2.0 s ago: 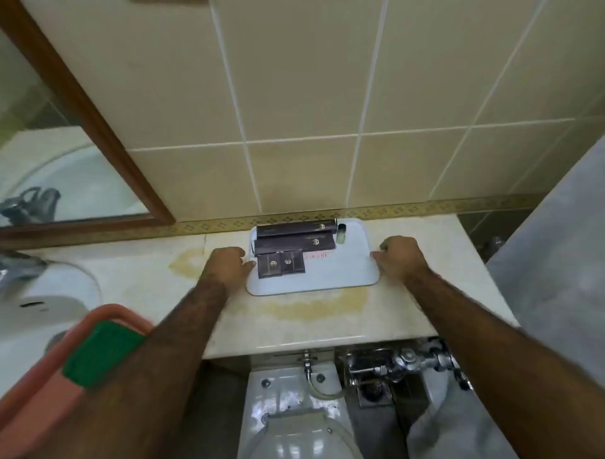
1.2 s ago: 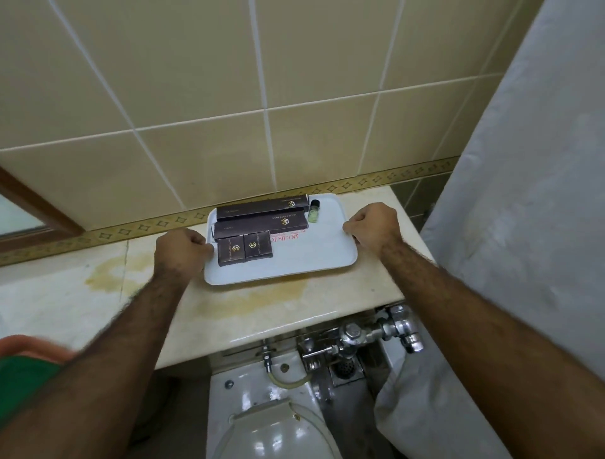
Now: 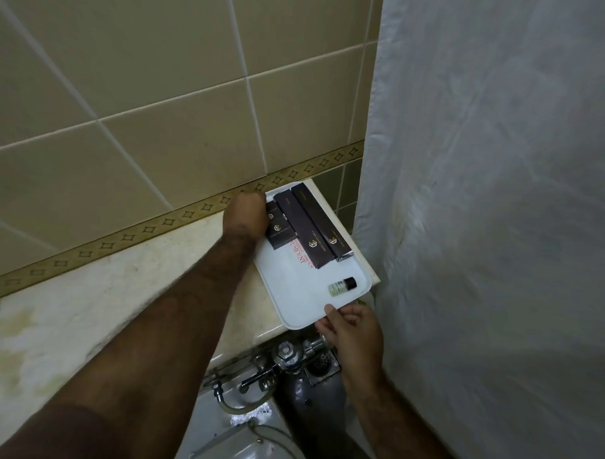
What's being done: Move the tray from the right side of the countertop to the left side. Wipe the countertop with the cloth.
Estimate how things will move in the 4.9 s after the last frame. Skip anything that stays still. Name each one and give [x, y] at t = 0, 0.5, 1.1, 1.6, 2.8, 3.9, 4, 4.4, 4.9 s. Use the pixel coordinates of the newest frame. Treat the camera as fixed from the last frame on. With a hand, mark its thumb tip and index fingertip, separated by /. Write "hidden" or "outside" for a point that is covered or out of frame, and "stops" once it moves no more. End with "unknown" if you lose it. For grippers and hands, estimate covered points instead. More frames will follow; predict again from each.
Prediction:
white tray with toiletries: [308, 256] [288, 251] stops
folded green cloth: outside outside outside outside outside [28, 399] outside [136, 346] [112, 350]
left hand: [256, 210]/[258, 207] [209, 218]/[185, 192] outside outside outside [76, 376]/[36, 357] [39, 366]/outside [167, 332]/[141, 308] [54, 348]/[28, 334]
right hand: [327, 310]/[334, 314] [248, 230]/[277, 187] outside outside [99, 305]/[105, 271] [112, 292]/[102, 270] [111, 291]/[102, 269] [95, 262]/[101, 259] [82, 352]/[96, 307]

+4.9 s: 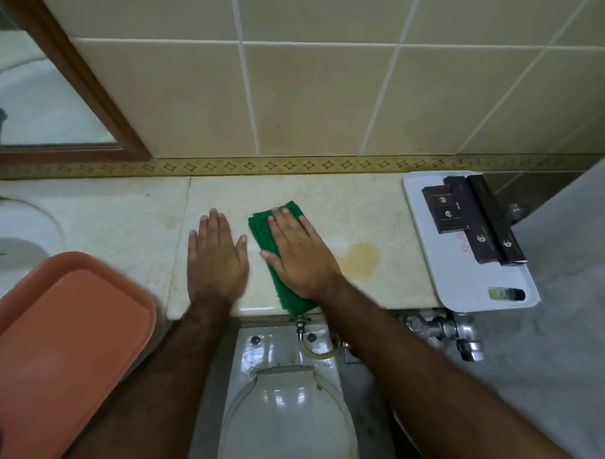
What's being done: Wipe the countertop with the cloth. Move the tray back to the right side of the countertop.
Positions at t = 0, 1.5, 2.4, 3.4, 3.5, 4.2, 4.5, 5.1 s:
folded green cloth: [288, 257] [366, 289] [319, 218] [256, 240] [219, 231] [161, 236] stops
left hand: [241, 236]/[219, 216] [241, 238]/[218, 217] [241, 235]/[220, 214] [223, 217]/[215, 217] [181, 209]/[172, 209] [163, 206]/[137, 181] [324, 179]/[302, 145] [418, 184]/[411, 174]
right hand: [265, 249]/[275, 216] [350, 279]/[370, 250] [300, 204]/[317, 181] [286, 244]/[290, 244] [253, 234]/[257, 230] [232, 222]/[262, 193] [394, 211]/[431, 187] [530, 302]/[527, 311]

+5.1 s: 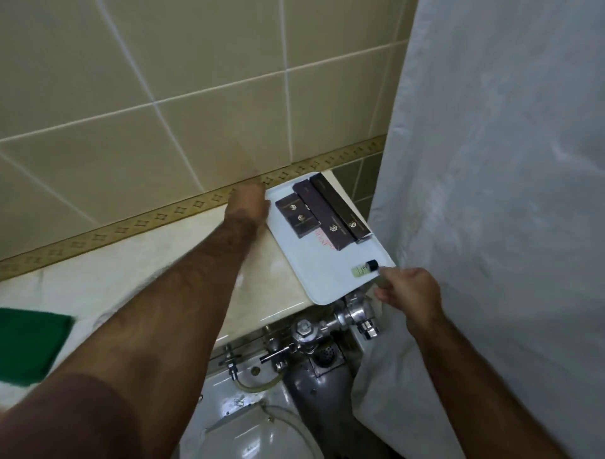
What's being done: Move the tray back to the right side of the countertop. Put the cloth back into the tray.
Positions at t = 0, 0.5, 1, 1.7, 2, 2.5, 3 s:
white tray with toiletries: [327, 238] [320, 239] [222, 255] [178, 256] [166, 260] stops
folded green cloth: [28, 343] [28, 343] [28, 343] [28, 343] [28, 343] [32, 334] outside
left hand: [266, 200]/[261, 193] [242, 206]/[243, 196] [130, 294]/[129, 292] [101, 311]/[102, 314] [19, 297]/[8, 312] outside outside
right hand: [380, 271]/[384, 279] [362, 280]/[367, 283] [299, 245]/[299, 243] [245, 222]/[250, 219] [142, 242]/[152, 235] [44, 329]/[66, 315] outside

